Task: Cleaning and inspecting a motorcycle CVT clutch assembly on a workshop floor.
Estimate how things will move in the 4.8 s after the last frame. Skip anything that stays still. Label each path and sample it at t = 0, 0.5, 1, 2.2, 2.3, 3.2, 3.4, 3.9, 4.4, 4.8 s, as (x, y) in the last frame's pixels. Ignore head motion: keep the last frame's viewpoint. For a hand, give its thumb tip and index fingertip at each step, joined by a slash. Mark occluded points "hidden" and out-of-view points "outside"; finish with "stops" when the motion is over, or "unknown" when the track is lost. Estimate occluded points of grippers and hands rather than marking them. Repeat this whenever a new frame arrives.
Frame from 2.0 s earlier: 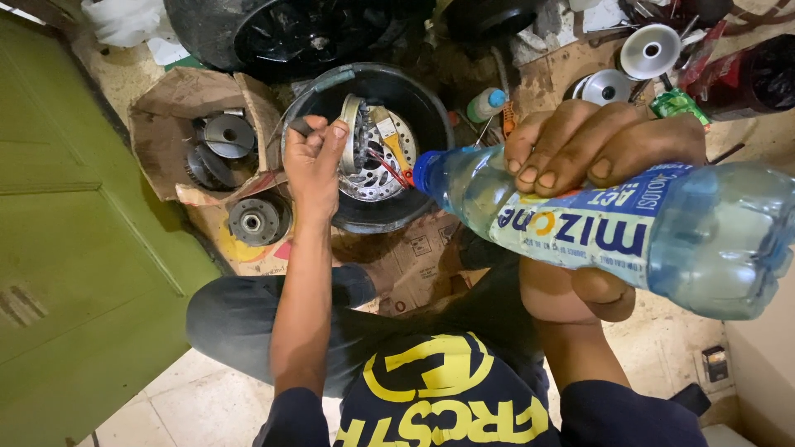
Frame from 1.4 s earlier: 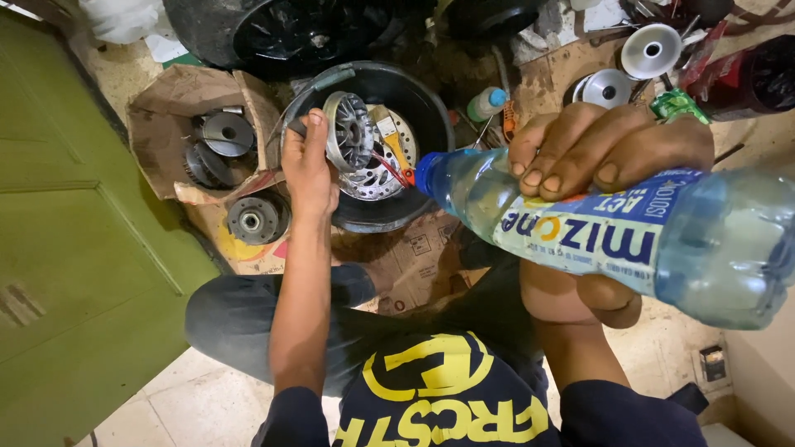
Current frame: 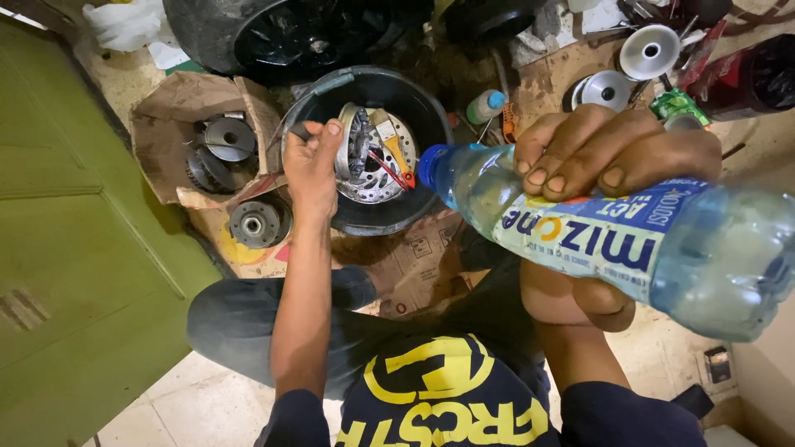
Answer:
blue Mizone plastic bottle: (614, 228) (634, 230) (643, 235) (657, 245) (657, 244) (658, 247) (653, 254) (652, 268) (645, 268) (642, 272)
left hand: (334, 127)/(320, 129) (326, 128)/(316, 129) (333, 133)/(316, 125) (334, 148)/(318, 126) (335, 146)/(317, 125) (316, 132)/(318, 126) (324, 134)/(313, 126) stops
right hand: (580, 293)/(607, 188) (604, 305)/(652, 178) (622, 300)/(658, 179) (638, 331)/(675, 194) (629, 322)/(676, 194) (658, 349)/(674, 199) (646, 355)/(672, 206) (661, 371)/(670, 219) (664, 381)/(660, 223) (671, 371)/(648, 228)

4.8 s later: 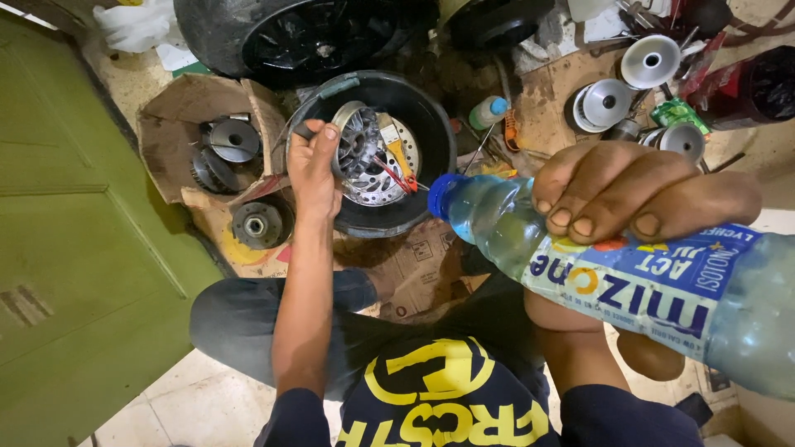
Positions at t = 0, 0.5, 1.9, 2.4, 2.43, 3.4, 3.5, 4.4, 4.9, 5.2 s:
blue Mizone plastic bottle: (643, 271) (631, 280) (634, 289) (645, 290) (648, 292) (655, 320) (661, 328) (645, 310) (642, 296) (646, 302)
ribbed metal variator pulley: (355, 140) (356, 140) (356, 142) (357, 146) (357, 147) (359, 139) (363, 139) (379, 156) (377, 140) (380, 141)
left hand: (332, 130)/(318, 126) (334, 129)/(321, 125) (326, 122)/(327, 127) (325, 144)/(327, 127) (326, 145)/(328, 127) (323, 150)/(329, 126) (328, 143)/(334, 119) (363, 148)/(367, 144) (360, 158)/(363, 123) (354, 141)/(368, 139)
right hand: (671, 368)/(650, 227) (653, 378)/(637, 236) (665, 353)/(639, 240) (640, 320)/(642, 246) (642, 300)/(642, 244) (671, 305)/(658, 275) (662, 331)/(661, 276) (619, 280)/(649, 262) (678, 301)/(661, 252) (634, 370)/(663, 258)

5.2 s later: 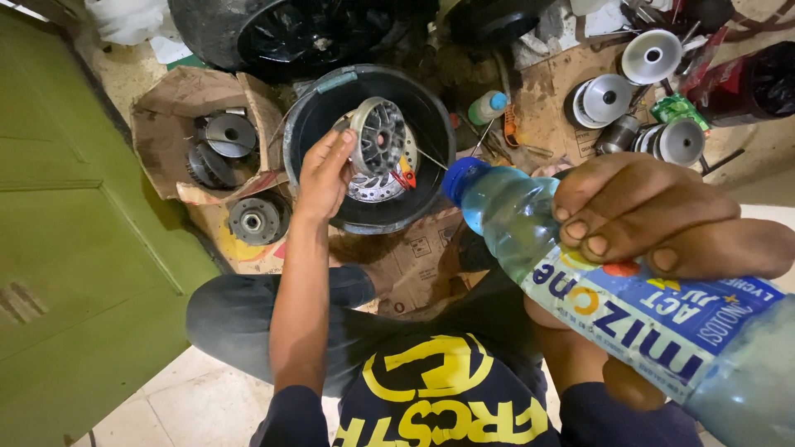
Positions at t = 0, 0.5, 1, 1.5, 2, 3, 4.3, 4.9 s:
blue Mizone plastic bottle: (646, 303) (623, 294) (626, 288) (627, 292) (645, 313) (640, 313) (654, 323) (646, 317)
ribbed metal variator pulley: (378, 137) (366, 148) (364, 144) (366, 142) (361, 132) stops
left hand: (351, 137)/(365, 134) (314, 118)/(342, 154) (342, 135)/(352, 126) (347, 137)/(353, 121) (335, 140)/(342, 116) (347, 142)/(350, 116) (335, 134)/(342, 111) (339, 136)/(342, 109)
right hand: (633, 371)/(664, 259) (661, 313)/(643, 249) (626, 308)/(629, 240) (642, 308)/(633, 245) (669, 305)/(659, 267) (634, 291)/(649, 266) (633, 393)/(673, 283) (641, 271)/(598, 251)

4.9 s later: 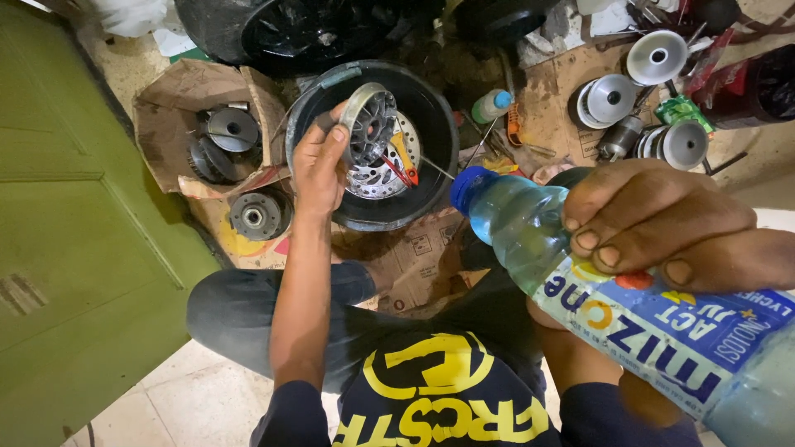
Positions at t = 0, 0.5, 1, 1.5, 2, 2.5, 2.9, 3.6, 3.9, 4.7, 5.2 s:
blue Mizone plastic bottle: (653, 318) (656, 320) (662, 322) (661, 324) (660, 323) (657, 325) (662, 327) (671, 348) (664, 347) (661, 347) (671, 351)
ribbed metal variator pulley: (368, 124) (370, 123) (366, 117) (368, 116) (372, 117) (374, 117) (376, 121) (372, 123) (374, 120) (377, 118) (391, 122)
left hand: (344, 132)/(346, 104) (345, 143)/(349, 116) (336, 140)/(337, 114) (337, 142)/(341, 113) (334, 131)/(350, 112) (339, 145)/(344, 122) (342, 149)/(348, 119) (339, 155)/(347, 122) (342, 149)/(346, 114) (345, 149)/(350, 119) (357, 139)/(364, 114)
right hand: (649, 271)/(606, 250) (665, 262)/(609, 253) (693, 303)/(669, 275) (664, 301)/(667, 274) (684, 312)/(668, 276) (653, 267)/(607, 258) (626, 286)/(622, 262) (702, 330)/(682, 311) (639, 312)/(678, 305) (632, 313)/(655, 297) (673, 302)/(630, 281)

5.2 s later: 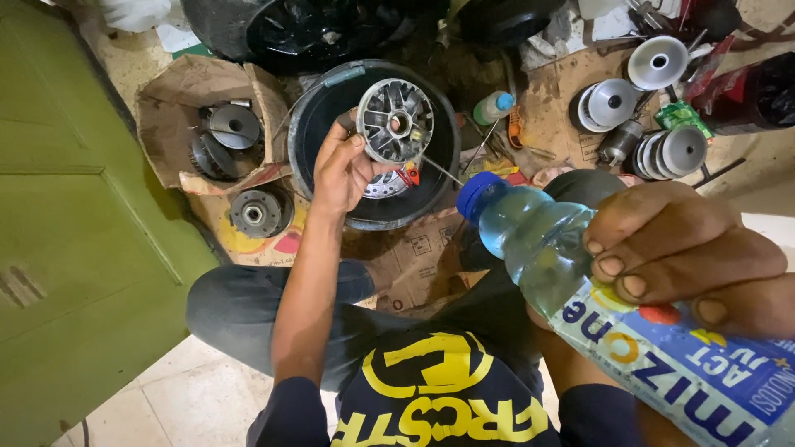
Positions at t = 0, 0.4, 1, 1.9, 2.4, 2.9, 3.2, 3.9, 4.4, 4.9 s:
blue Mizone plastic bottle: (672, 350) (663, 328) (647, 314) (635, 100) (526, 81) (580, 97) (545, 106) (549, 97) (564, 95) (564, 95)
ribbed metal variator pulley: (395, 122) (396, 135) (398, 125) (400, 119) (339, 126) (353, 132) (345, 120) (339, 123) (352, 133) (366, 139)
small pink rag: hidden hidden hidden hidden hidden (555, 181) (555, 181) (555, 181) (555, 181) (616, 191)
left hand: (360, 139)/(367, 114) (354, 129)/(375, 118) (408, 165)/(398, 145) (392, 161)/(389, 143) (300, 114)/(325, 98) (319, 110)/(333, 114) (318, 96)/(333, 102) (295, 110)/(346, 95) (319, 121)/(335, 110) (381, 136)/(346, 120)
right hand: (675, 302)/(632, 281) (657, 369)/(689, 298) (665, 321)/(681, 284) (724, 130)/(708, 31) (548, 53)/(526, 61) (563, 110)/(593, 91) (553, 107)/(562, 98) (555, 110)/(571, 74) (627, 128)/(610, 151) (574, 185)/(568, 172)

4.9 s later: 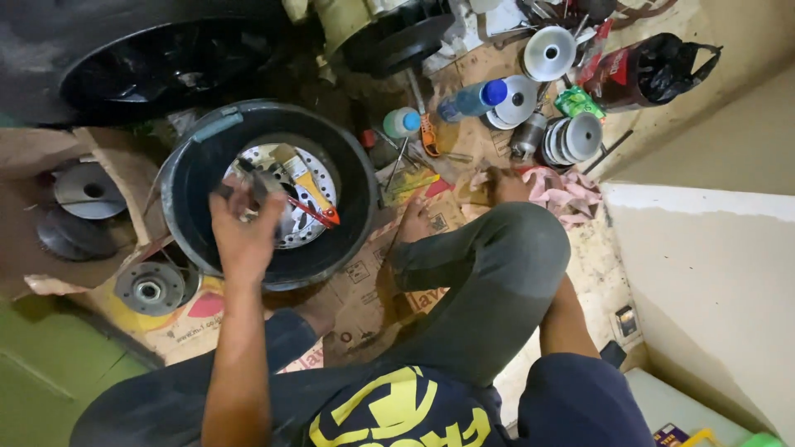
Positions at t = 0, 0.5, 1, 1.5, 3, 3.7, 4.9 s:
ribbed metal variator pulley: (263, 199) (262, 203) (259, 226) (253, 215) (258, 255) (208, 296) (231, 332)
small pink rag: (532, 184) (530, 180) (564, 219) (587, 253) (302, 297) (493, 303) (428, 409)
left hand: (280, 195)/(233, 179) (285, 208)/(223, 172) (220, 237)/(238, 177) (217, 204)/(240, 194) (176, 265)/(246, 185) (111, 332)/(186, 218) (129, 376)/(207, 244)
right hand: (494, 181)/(486, 167) (553, 179)/(540, 166) (593, 192)/(559, 199) (558, 208)/(596, 204) (326, 269)/(303, 250) (505, 286)/(520, 254) (404, 365)/(422, 367)

